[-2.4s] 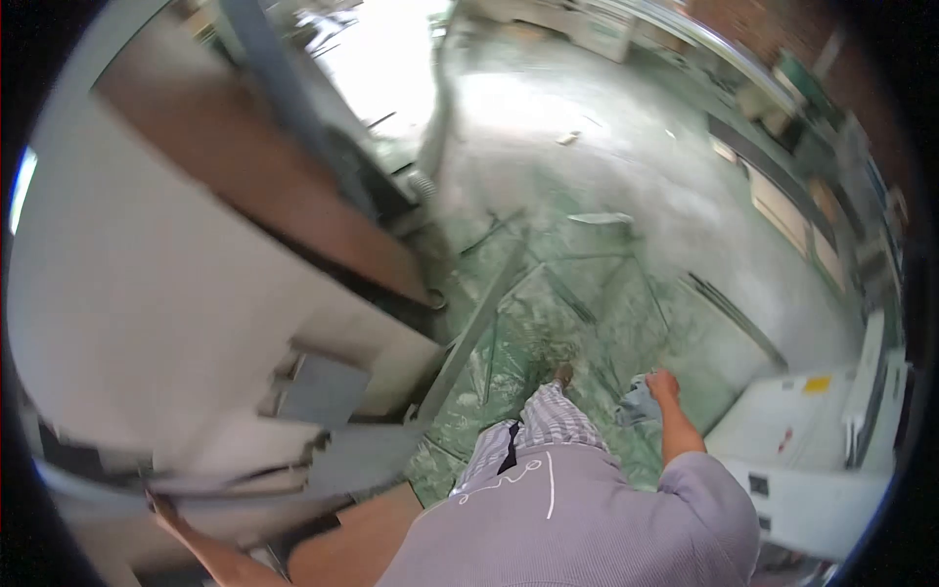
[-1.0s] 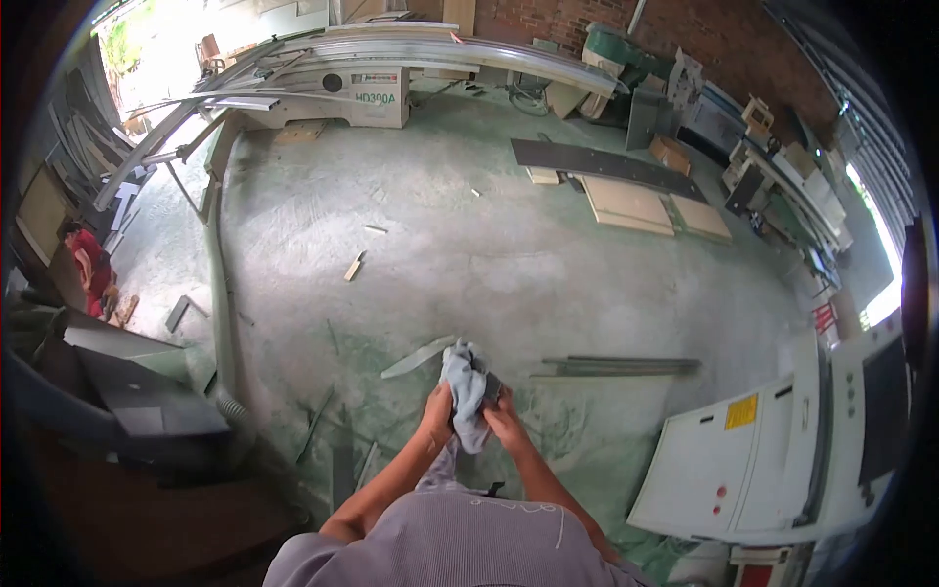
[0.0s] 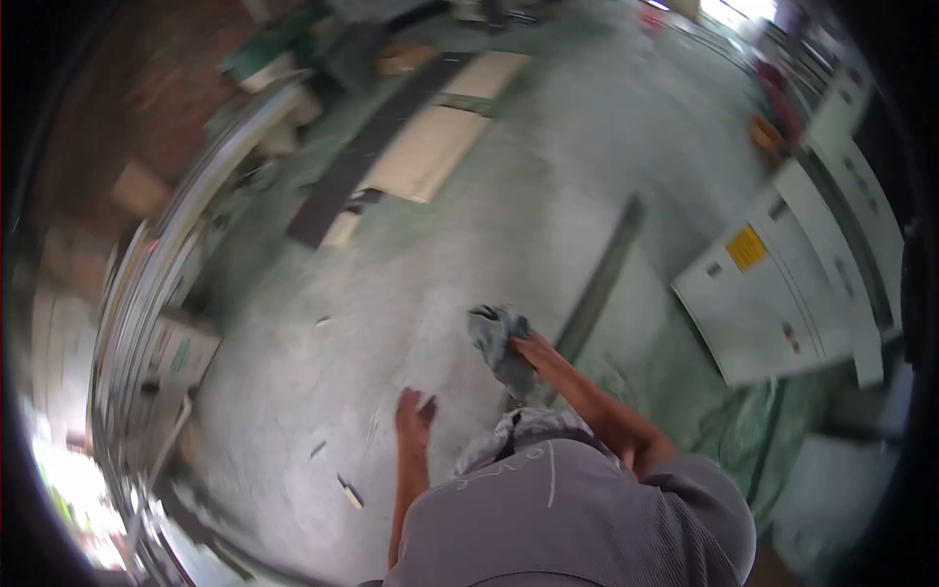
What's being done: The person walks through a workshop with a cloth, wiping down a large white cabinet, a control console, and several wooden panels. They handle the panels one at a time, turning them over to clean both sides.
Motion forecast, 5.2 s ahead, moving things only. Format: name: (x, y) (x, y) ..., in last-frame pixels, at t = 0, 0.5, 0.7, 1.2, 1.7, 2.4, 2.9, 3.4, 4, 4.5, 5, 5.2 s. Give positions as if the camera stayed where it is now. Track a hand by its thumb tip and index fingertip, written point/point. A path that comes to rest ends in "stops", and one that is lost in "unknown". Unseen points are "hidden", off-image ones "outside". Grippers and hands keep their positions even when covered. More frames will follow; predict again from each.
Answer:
grey-blue cleaning cloth: (500, 343) (611, 278) (634, 231) (616, 165) (758, 46) (784, 109) (791, 53) hidden (819, 67) hidden (772, 121) (821, 76)
left hand: (413, 396)/(411, 389) (445, 337)/(441, 328) (448, 261)/(447, 253) (503, 126)/(502, 130) (570, 119)/(568, 124) (624, 98)/(621, 102) (671, 77)/(670, 80) (689, 110)/(693, 112) (750, 123)/(746, 126) (750, 128)/(750, 128) (756, 126)/(755, 126) (757, 121)/(755, 121)
right hand: (511, 341)/(505, 337) (618, 285)/(620, 283) (637, 235)/(642, 234) (621, 171)/(638, 170) (767, 53)/(769, 43) (780, 108)/(789, 111) (785, 49)/(793, 45) unknown

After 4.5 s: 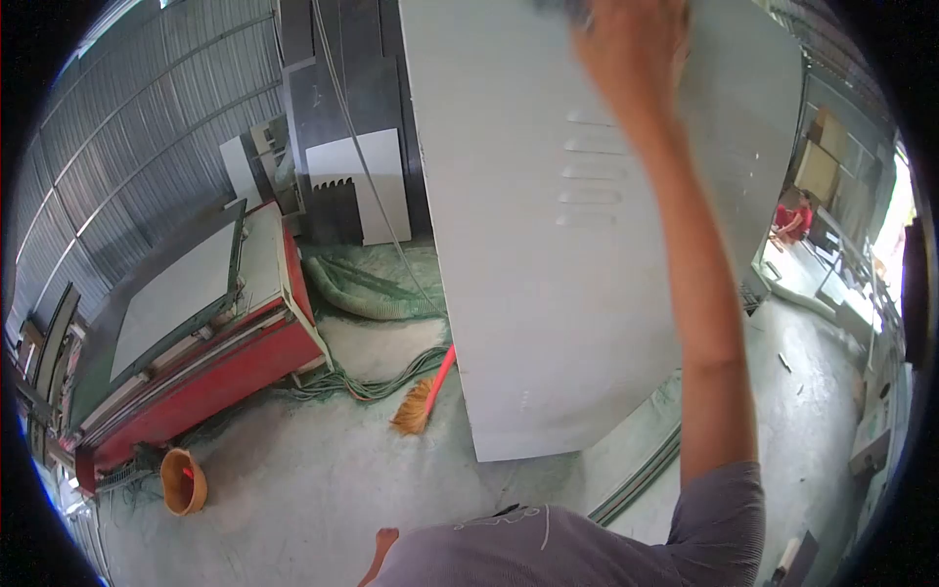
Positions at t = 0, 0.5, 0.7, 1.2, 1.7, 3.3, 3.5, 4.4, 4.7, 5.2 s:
grey-blue cleaning cloth: (565, 9) (476, 488) (388, 344) (358, 100) (495, 443) (724, 67) (695, 206) (720, 238) (726, 246) (633, 394)
left hand: (401, 533)/(397, 534) (372, 527)/(373, 530) (351, 531)/(351, 534) (351, 530)/(353, 538) (342, 407)/(328, 386) (628, 218)/(614, 175) (625, 219)/(612, 175) (618, 238)/(607, 198) stops
right hand: (589, 3)/outside (479, 465)/(471, 458) (414, 368)/(396, 359) (360, 148)/(343, 113) (515, 449)/(508, 437) (755, 108)/(760, 88) (690, 258)/(684, 238) (799, 161)/(812, 143) (732, 279)/(739, 261) (644, 408)/(641, 400)

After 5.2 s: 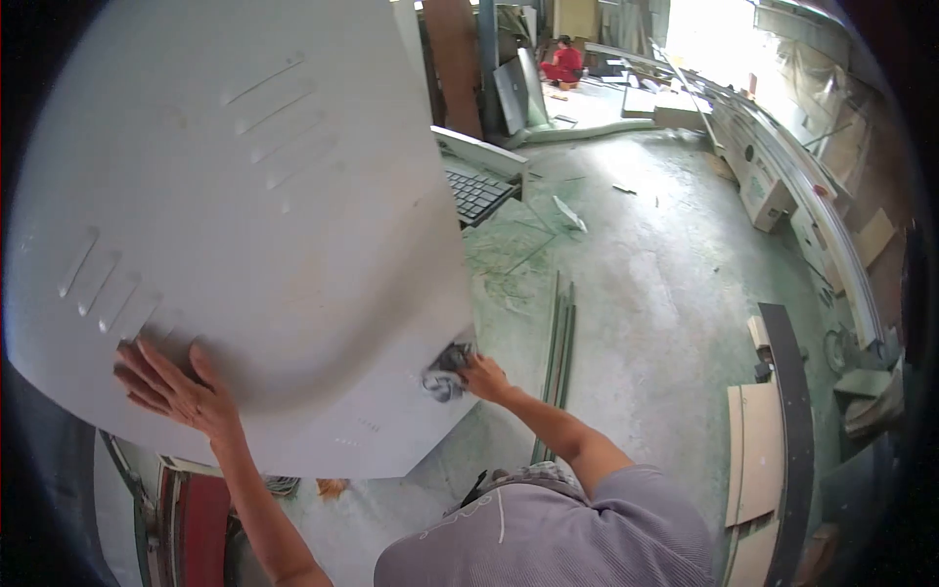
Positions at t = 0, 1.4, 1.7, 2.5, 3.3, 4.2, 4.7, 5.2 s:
grey-blue cleaning cloth: (448, 373) (558, 447) (548, 425) (508, 441) (438, 449) (209, 426) stops
left hand: (192, 345)/(139, 336) (258, 374)/(213, 366) (387, 432)/(334, 405) (518, 459)/(491, 423) (424, 440)/(415, 420) (212, 450)/(198, 450) (223, 427)/(195, 437) (225, 425)/(201, 435)
right hand: (468, 379)/(461, 373) (568, 448)/(571, 439) (554, 428)/(557, 419) (530, 438)/(528, 413) (579, 424)/(581, 406) (564, 419)/(567, 403) (580, 416)/(584, 400) (596, 423)/(600, 408)

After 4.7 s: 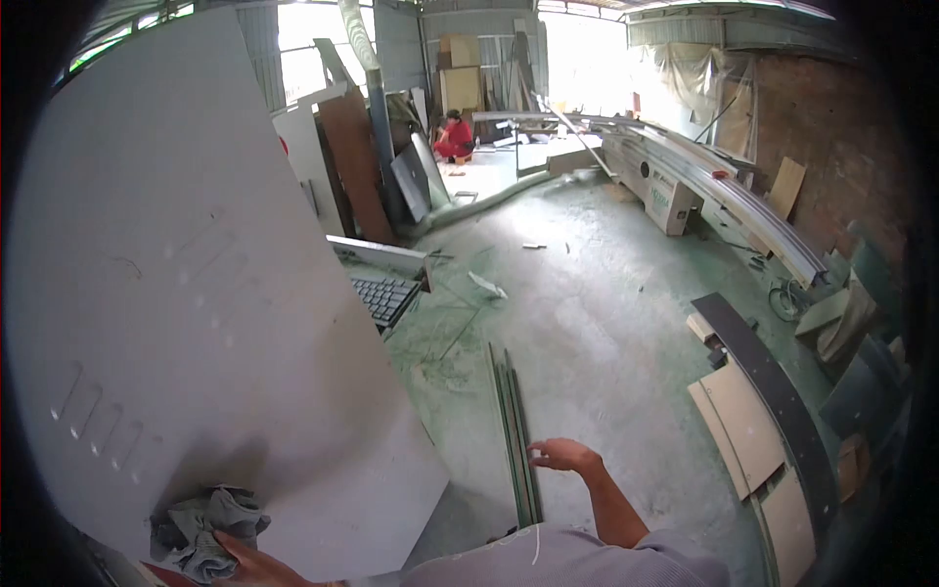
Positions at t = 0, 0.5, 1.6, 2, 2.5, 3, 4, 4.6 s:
grey-blue cleaning cloth: (207, 531) (208, 530) hidden outside hidden (160, 552) (110, 486) (73, 404)
right hand: (533, 464)/(533, 450) (550, 465)/(551, 451) (464, 474)/(456, 462) (425, 524)/(415, 516) (154, 542)/(143, 506) (155, 539)/(149, 508) (134, 556)/(127, 525) (133, 568)/(110, 529)

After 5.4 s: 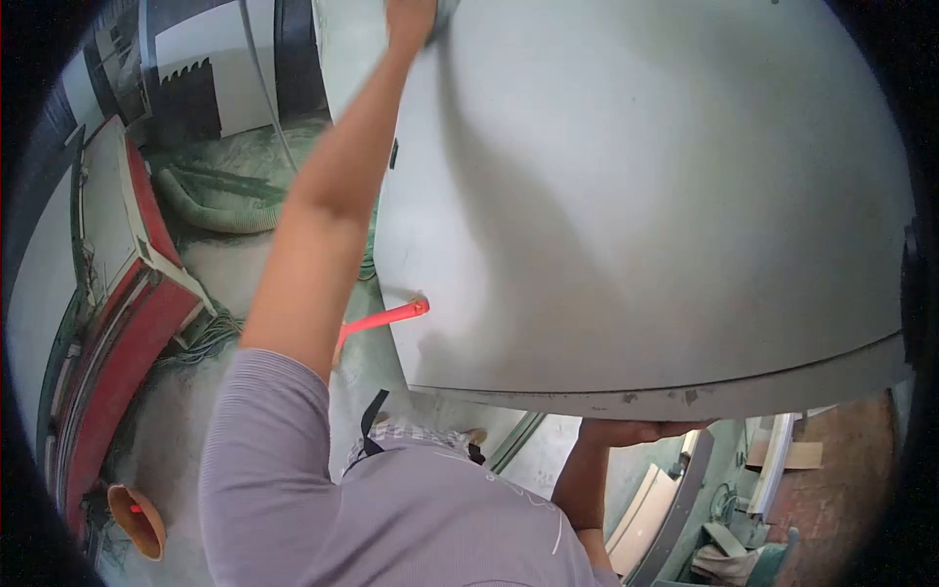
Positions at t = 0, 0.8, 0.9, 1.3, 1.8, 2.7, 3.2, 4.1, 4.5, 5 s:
grey-blue cleaning cloth: (442, 16) hidden (785, 297) (399, 352) hidden hidden (630, 421) (809, 304) (648, 428) (671, 417)
right hand: (626, 427)/(705, 407) (647, 456)/(695, 405) (625, 456)/(663, 414) (610, 462)/(627, 442) (628, 506)/(633, 495) (654, 508)/(654, 498) (682, 477)/(686, 460) (779, 331)/(803, 321) (647, 441)/(658, 421) (671, 428)/(681, 412)

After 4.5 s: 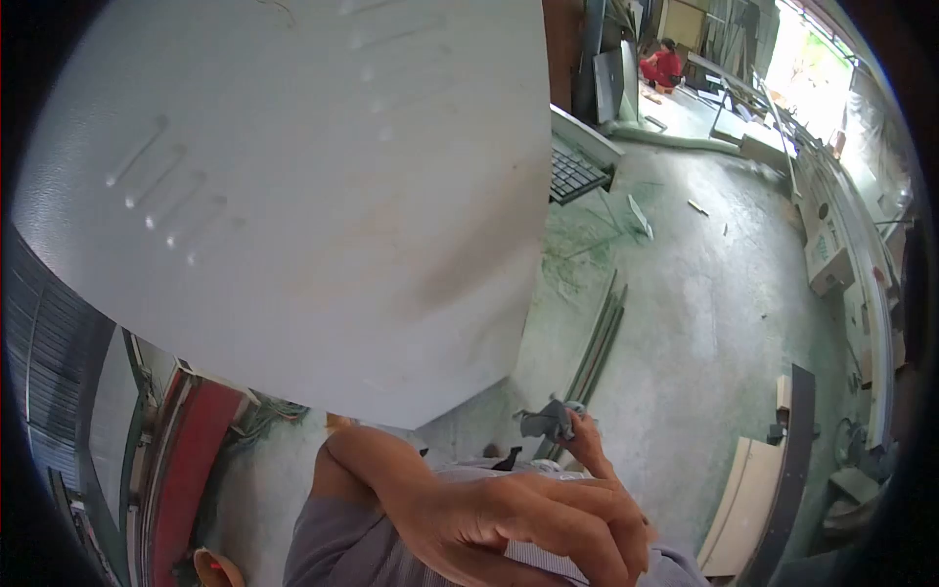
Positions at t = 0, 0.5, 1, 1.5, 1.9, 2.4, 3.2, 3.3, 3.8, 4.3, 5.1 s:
grey-blue cleaning cloth: (549, 423) (593, 399) (629, 370) (532, 265) (735, 502) (699, 456) (730, 323) (727, 312) (702, 228) (663, 150) outside
left hand: outside (707, 556)/(744, 529) (504, 242)/(464, 197) (483, 237)/(435, 198) (493, 244)/(435, 206) (491, 241)/(427, 209) (517, 240)/(472, 267) (515, 245)/(469, 272) (615, 367)/(604, 385) (635, 300)/(627, 314) (564, 298)/(561, 303)
right hand: (555, 440)/(566, 410) (599, 415)/(610, 388) (637, 385)/(634, 355) (545, 293)/(534, 285) (740, 501)/(744, 497) (705, 464)/(711, 459) (736, 330)/(737, 322) (733, 315)/(733, 308) (711, 232)/(707, 224) (671, 150)/(662, 144) outside

